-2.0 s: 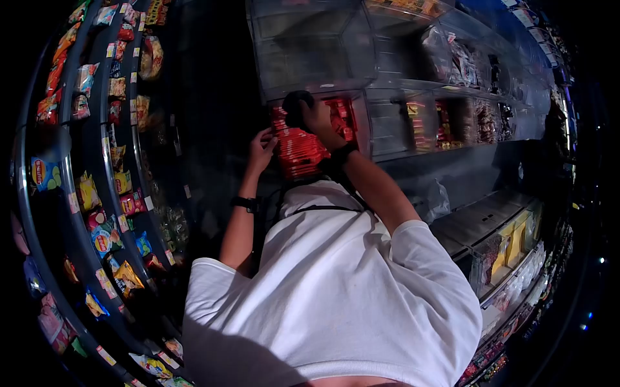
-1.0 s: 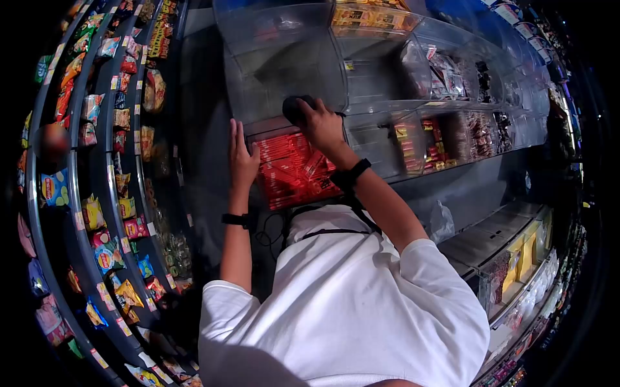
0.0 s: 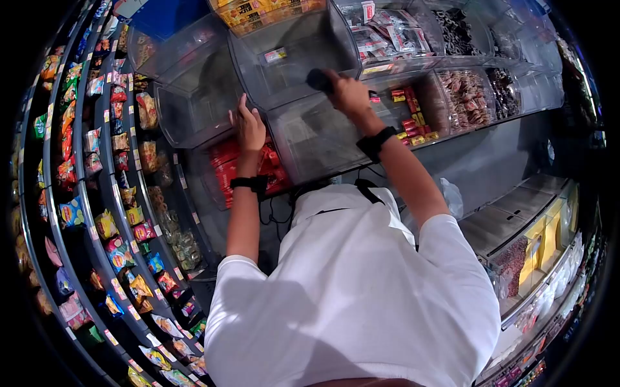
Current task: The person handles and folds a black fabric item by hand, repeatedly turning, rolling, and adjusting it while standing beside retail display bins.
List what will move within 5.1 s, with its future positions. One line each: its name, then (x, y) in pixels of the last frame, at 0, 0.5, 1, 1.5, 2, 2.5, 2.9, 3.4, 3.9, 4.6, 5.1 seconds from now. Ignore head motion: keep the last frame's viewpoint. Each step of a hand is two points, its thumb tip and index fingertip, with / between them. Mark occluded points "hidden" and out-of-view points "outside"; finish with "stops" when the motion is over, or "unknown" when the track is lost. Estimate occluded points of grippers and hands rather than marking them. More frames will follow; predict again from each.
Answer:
black cloth: (320, 80) (271, 98) (347, 84) (294, 118) (396, 154) (414, 160) (431, 152) (438, 155) (422, 157) (477, 115) (454, 62)
left hand: (254, 109)/(245, 94) (256, 121)/(245, 95) (259, 123)/(242, 96) (293, 138)/(275, 103) (390, 154)/(391, 133) (401, 164)/(406, 146) (426, 149)/(431, 135) (431, 151)/(443, 137) (414, 152)/(422, 140) unknown
right hand: (329, 90)/(327, 71) (274, 118)/(272, 89) (348, 92)/(353, 64) (295, 124)/(288, 93) (399, 157)/(395, 139) (420, 168)/(415, 155) (436, 158)/(435, 143) (443, 159)/(438, 143) (426, 163)/(422, 144) (481, 119)/(479, 102) (457, 66)/(456, 50)

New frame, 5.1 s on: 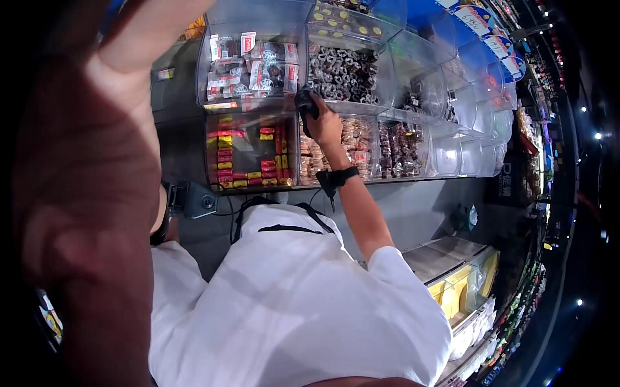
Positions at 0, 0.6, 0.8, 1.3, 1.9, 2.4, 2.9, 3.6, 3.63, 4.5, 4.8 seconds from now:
black cloth: (305, 106) (345, 105) (364, 106) (408, 81) (396, 55) (401, 49) (399, 50) (405, 54) (408, 54) (433, 65) (434, 64)
left hand: (101, 315)/(57, 206) (430, 120)/(458, 57) (431, 81)/(433, 69) (399, 104)/(393, 90) (396, 99)/(389, 95) (396, 101)/(387, 95) (400, 96)/(388, 94) stops
right hand: (308, 111)/(313, 92) (345, 113)/(353, 97) (368, 118)/(373, 101) (401, 88)/(406, 75) (394, 57)/(398, 51) (397, 48)/(402, 48) (397, 48)/(402, 46) (404, 53)/(408, 50) (407, 54)/(411, 51) (435, 64)/(434, 65) (436, 64)/(437, 65)

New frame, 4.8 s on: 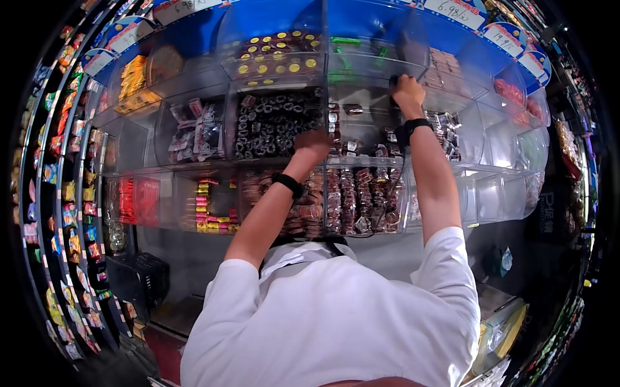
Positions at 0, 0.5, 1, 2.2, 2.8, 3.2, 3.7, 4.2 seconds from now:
black cloth: (395, 85) (319, 78) (272, 76) (227, 88) (225, 144) (224, 156) (224, 167) (252, 165)
left hand: (332, 136)/(320, 138) (231, 119)/(224, 115) (222, 132)/(218, 128) (225, 131)/(221, 129) (227, 143)/(224, 140) (232, 166)/(217, 137) (232, 183)/(218, 149) (251, 186)/(246, 151)
right hand: (397, 83)/(402, 84) (312, 71)/(325, 69) (264, 79)/(278, 76) (221, 91)/(224, 83) (214, 137)/(218, 128) (211, 151)/(214, 142) (221, 172)/(225, 155) (241, 177)/(252, 154)

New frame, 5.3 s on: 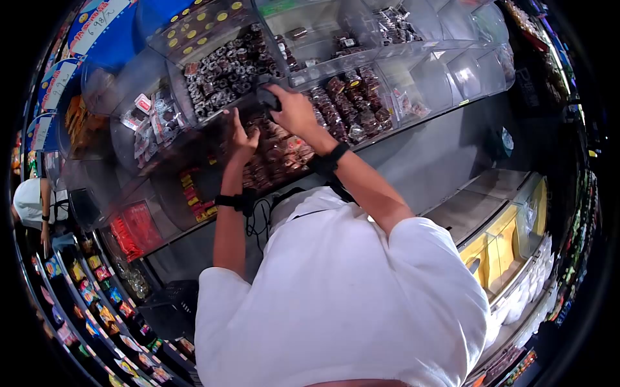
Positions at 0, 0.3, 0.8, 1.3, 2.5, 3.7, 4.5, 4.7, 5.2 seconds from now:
black cloth: (268, 96) (408, 108) (413, 126) (454, 108) (495, 103) (483, 66) (483, 68) (485, 77) (479, 84)
left hand: (257, 129)/(233, 107) (297, 107)/(273, 92) (409, 151)/(414, 127) (451, 127)/(459, 109) (489, 106)/(493, 101) (483, 75)/(484, 57) (475, 56)/(478, 59) (481, 62)/(476, 65) (475, 63)/(468, 69)
right hand: (273, 110)/(268, 87) (409, 105)/(416, 89) (411, 129)/(413, 116) (455, 113)/(457, 102) (496, 103)/(495, 95) (488, 74)/(482, 61) (498, 64)/(492, 61) (498, 67)/(491, 64) (489, 70)/(486, 65)

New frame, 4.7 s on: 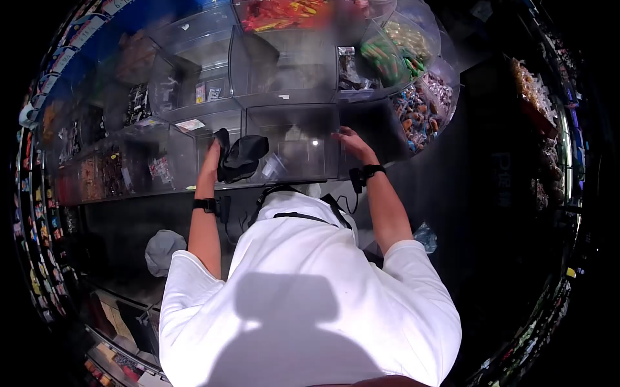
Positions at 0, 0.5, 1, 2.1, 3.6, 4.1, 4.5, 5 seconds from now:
black cloth: (239, 156) (225, 166) (242, 156) (244, 192) (238, 173) (239, 130) (235, 124) (227, 136)
left hand: (214, 136)/(224, 138) (208, 137)/(222, 143) (249, 140)/(245, 140) (241, 165)/(251, 172) (226, 172)/(229, 173) (238, 141)/(233, 124) (242, 136)/(235, 123) (231, 138)/(231, 124)
right hand: (332, 136)/(338, 129) (328, 140)/(334, 130) (330, 145)/(324, 129) (272, 202)/(256, 172) (236, 164)/(246, 159) (239, 128)/(243, 111) (236, 125)/(230, 111) (229, 125)/(233, 120)

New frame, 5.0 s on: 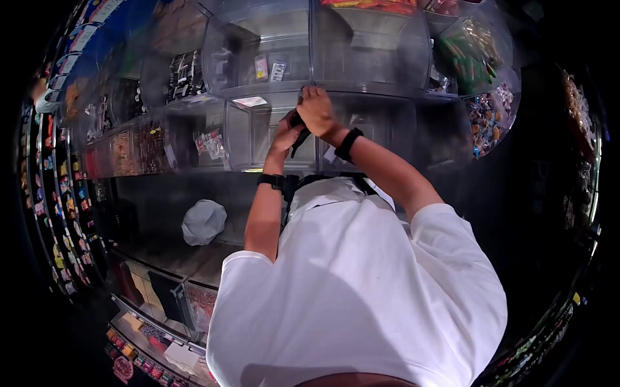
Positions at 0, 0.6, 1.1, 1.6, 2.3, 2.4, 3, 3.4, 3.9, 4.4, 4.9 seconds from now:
black cloth: (299, 121) (288, 109) (223, 98) (264, 86) (257, 87) (257, 88) (225, 97) (296, 92) (309, 60) (311, 49) (310, 31)
left hand: (305, 125)/(305, 108) (298, 112)/(299, 110) (228, 110)/(219, 94) (263, 106)/(256, 82) (245, 107)/(245, 93) (244, 107)/(247, 91) (223, 107)/(220, 87) (293, 96)/(297, 74) (299, 48)/(291, 32) (315, 43)/(297, 18) (315, 9)/(316, 15)
right hand: (303, 109)/(307, 104) (287, 114)/(287, 100) (225, 93)/(220, 82) (271, 83)/(265, 70) (250, 74)/(260, 71) (254, 73)/(264, 70) (229, 90)/(227, 82) (298, 84)/(293, 76) (317, 57)/(328, 42) (305, 53)/(318, 34) (302, 20)/(316, 18)

